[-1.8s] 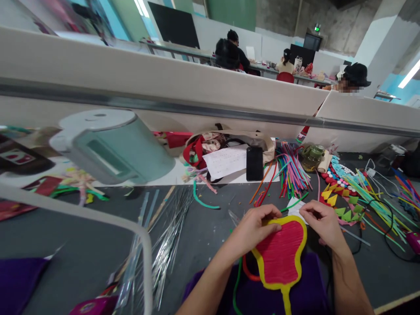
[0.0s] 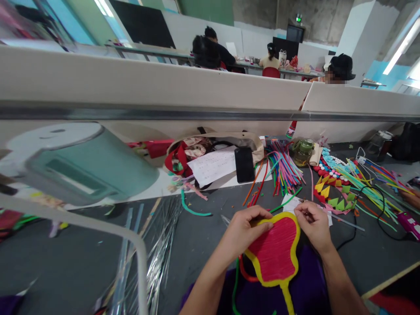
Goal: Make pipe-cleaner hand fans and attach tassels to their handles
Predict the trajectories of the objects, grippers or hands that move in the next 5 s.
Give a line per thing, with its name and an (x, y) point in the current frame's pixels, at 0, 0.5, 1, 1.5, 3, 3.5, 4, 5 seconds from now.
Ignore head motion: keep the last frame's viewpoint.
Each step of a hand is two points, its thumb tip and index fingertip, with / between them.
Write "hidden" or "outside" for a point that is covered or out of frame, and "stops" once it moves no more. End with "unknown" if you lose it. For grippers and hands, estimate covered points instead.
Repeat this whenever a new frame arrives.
pink and yellow pipe-cleaner fan with tassel: (275, 251) (273, 247) (272, 242) (272, 241) (265, 236) (256, 232) (247, 218) (249, 220)
left hand: (272, 224)/(272, 223) (269, 219)/(270, 218) (266, 217)/(266, 215) (266, 216)/(265, 214) (259, 212)/(256, 208) (251, 208)/(249, 205) (239, 195)/(237, 192) (244, 195)/(242, 192)
right hand: (297, 212)/(294, 216) (299, 215)/(295, 216) (296, 219)/(291, 216) (294, 225)/(291, 214) (281, 231)/(281, 227) (273, 225)/(275, 227) (267, 223)/(266, 219) (269, 225)/(267, 211)

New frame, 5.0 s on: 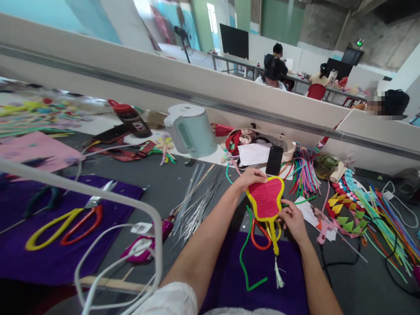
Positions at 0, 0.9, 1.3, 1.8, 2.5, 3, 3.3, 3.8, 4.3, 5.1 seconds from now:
right hand: (280, 212)/(281, 201) (287, 208)/(284, 202) (291, 207)/(288, 202) (288, 209)/(285, 204) (290, 208)/(287, 202) (288, 209)/(285, 202) (287, 210)/(284, 203) (286, 211)/(283, 204) (286, 211)/(283, 204) (288, 213)/(288, 208)

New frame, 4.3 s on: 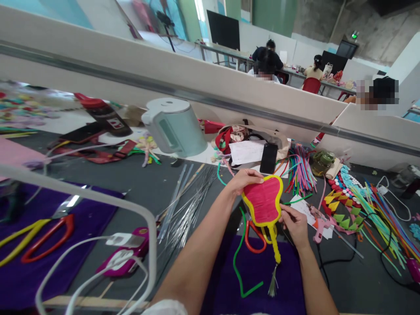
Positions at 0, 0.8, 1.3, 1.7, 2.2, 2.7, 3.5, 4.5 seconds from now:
left hand: (265, 182)/(263, 179) (263, 180)/(261, 176) (263, 180)/(260, 176) (264, 179)/(261, 176) (263, 179)/(261, 175) (264, 179)/(262, 176) (265, 182)/(262, 178) (260, 189)/(256, 186)
right hand: (282, 213)/(279, 205) (284, 215)/(284, 210) (283, 215)/(284, 210) (284, 217)/(285, 214) (284, 222)/(282, 218) (285, 225)/(279, 220) (284, 232)/(278, 228) (279, 233)/(272, 231)

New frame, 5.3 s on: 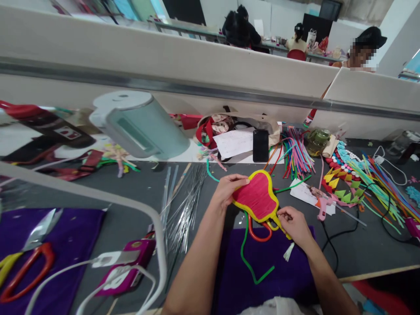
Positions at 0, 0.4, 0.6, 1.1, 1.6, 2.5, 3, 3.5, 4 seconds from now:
pink and yellow pipe-cleaner fan with tassel: (257, 199) (258, 199) (259, 200) (263, 198) (269, 195) (268, 190) (266, 191) (262, 195) (258, 197)
left hand: (251, 182)/(247, 179) (252, 183)/(249, 180) (254, 183)/(250, 180) (260, 181)/(256, 178) (269, 177)/(266, 174) (268, 173)/(264, 170) (264, 174)/(260, 170) (260, 177)/(256, 173) (251, 181)/(248, 175)
right hand: (281, 217)/(277, 217) (280, 218)/(274, 219) (279, 221)/(272, 222) (291, 199)/(290, 205) (284, 195)/(286, 202) (280, 210)/(281, 211) (278, 211)/(280, 214) (276, 216)/(278, 218) (273, 217)/(274, 217)

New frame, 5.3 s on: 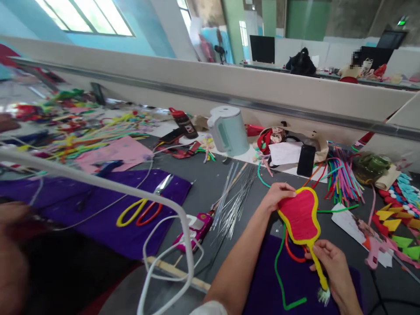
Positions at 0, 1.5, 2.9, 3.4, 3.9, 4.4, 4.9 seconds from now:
pink and yellow pipe-cleaner fan with tassel: (301, 218) (269, 215) (290, 222) (295, 225) (296, 221) (302, 217) (305, 219)
scissors with red and yellow handles: (291, 249) (291, 225) (326, 183) stops
left hand: (297, 195)/(293, 191) (269, 186)/(266, 185) (288, 196)/(286, 192) (293, 198)/(291, 194) (295, 197)/(292, 192) (300, 196)/(297, 192) (305, 197)/(301, 193)
right hand: (312, 245)/(312, 248) (300, 244)/(298, 225) (328, 208)/(322, 201) (330, 205)/(325, 195) (323, 215)/(321, 221) (320, 233)/(321, 232) (323, 238)/(324, 239)

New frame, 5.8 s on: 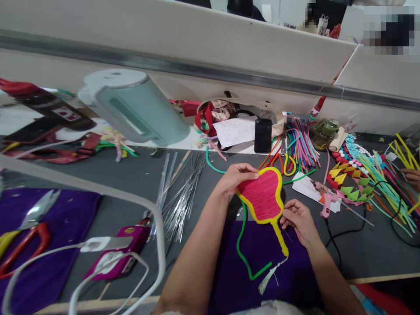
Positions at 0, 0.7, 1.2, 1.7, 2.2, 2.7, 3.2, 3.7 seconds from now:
left hand: (260, 177)/(256, 172) (260, 176)/(256, 173) (260, 176)/(256, 172) (259, 173)/(256, 169) (259, 169)/(256, 165) (259, 167)/(257, 163) (260, 167)/(258, 163) (263, 168)/(262, 165)
right hand: (282, 211)/(285, 210) (281, 212)/(283, 200) (281, 211)/(281, 204) (275, 218)/(278, 218) (275, 221)/(278, 218) (274, 235)/(275, 219) (276, 236)/(275, 218) (269, 233)/(273, 218)

